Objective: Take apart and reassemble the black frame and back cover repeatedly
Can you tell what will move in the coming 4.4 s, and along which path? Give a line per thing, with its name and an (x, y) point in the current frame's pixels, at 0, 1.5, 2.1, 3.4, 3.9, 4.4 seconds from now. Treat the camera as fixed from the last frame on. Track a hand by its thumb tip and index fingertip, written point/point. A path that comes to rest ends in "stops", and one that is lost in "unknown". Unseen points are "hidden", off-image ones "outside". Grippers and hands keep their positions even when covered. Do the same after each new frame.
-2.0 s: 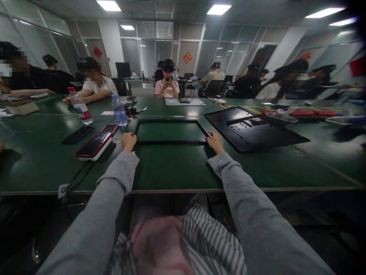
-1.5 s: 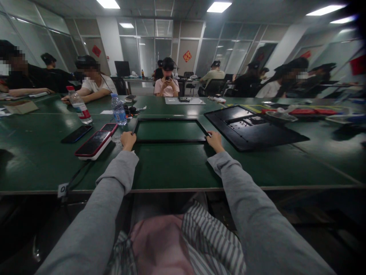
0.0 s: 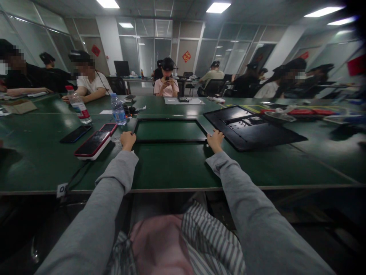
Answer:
black rectangular frame: (169, 130) (170, 130) (169, 130) (171, 114) (170, 108) (179, 114)
black plastic back cover: (250, 126) (250, 126) (250, 126) hidden (213, 121) hidden
left hand: (134, 134)/(132, 134) (137, 133)/(134, 132) (154, 142)/(149, 137) (148, 130)/(143, 131) (145, 128)/(141, 128) (149, 129)/(144, 128)

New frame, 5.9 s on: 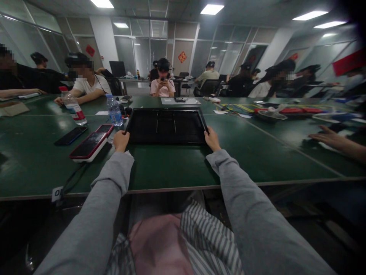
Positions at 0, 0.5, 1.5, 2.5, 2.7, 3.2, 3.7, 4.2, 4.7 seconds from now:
left hand: (128, 133)/(126, 132) (129, 132)/(126, 130) (130, 132)/(129, 134) (133, 129)/(129, 126) (137, 132)/(134, 127) (130, 131)/(129, 130) stops

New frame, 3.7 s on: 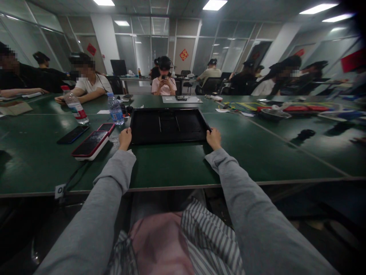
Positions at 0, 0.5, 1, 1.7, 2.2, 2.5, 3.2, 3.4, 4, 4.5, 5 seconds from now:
left hand: (129, 128)/(130, 131) (130, 128)/(131, 130) (132, 128)/(130, 130) (140, 133)/(130, 129) (140, 134)/(130, 129) (140, 134)/(130, 129) (140, 134)/(130, 129) (140, 134)/(130, 129) (139, 133)/(130, 129) (136, 131)/(131, 130) (129, 129)/(129, 129)

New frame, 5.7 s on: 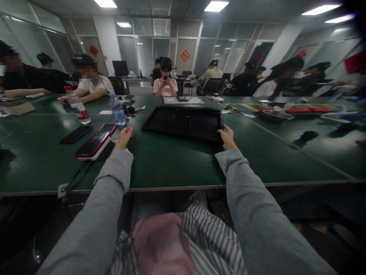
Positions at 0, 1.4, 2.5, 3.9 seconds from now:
black rectangular frame: (185, 123) (255, 108) (173, 111) (169, 127)
black plastic back cover: (185, 124) (245, 124) stops
right hand: (218, 131)/(220, 124) (247, 131)/(263, 119) (214, 126)/(218, 120) (206, 134)/(208, 133)

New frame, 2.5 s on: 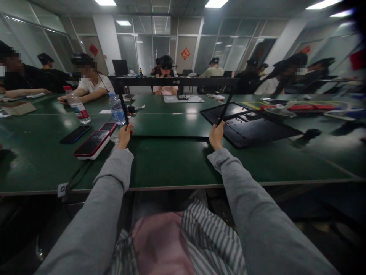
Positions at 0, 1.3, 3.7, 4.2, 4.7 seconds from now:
black rectangular frame: (173, 109) (169, 126) (174, 122) (172, 107) (175, 107)
black plastic back cover: (246, 123) (246, 123) hidden (235, 120) (186, 121)
left hand: (131, 123)/(132, 127) (133, 133)/(131, 133) (148, 135)/(145, 134) (147, 129)/(143, 129) (148, 129)/(144, 128)
right hand: (214, 125)/(218, 118) (206, 133)/(208, 132) unknown

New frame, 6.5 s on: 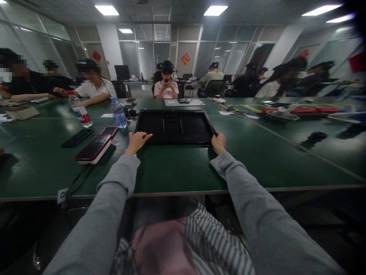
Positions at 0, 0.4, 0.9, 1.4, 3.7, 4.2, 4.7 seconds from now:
black rectangular frame: (173, 127) (173, 126) (172, 126) (173, 126) hidden (255, 98) hidden
black plastic back cover: (173, 127) (173, 127) (172, 127) (173, 127) hidden (262, 129) (262, 129)
left hand: (150, 135)/(148, 139) (137, 135)/(136, 131) (137, 135)/(136, 132) (136, 135)/(135, 132) (135, 133)/(133, 129) (133, 132)/(135, 126) (138, 128)/(130, 121)

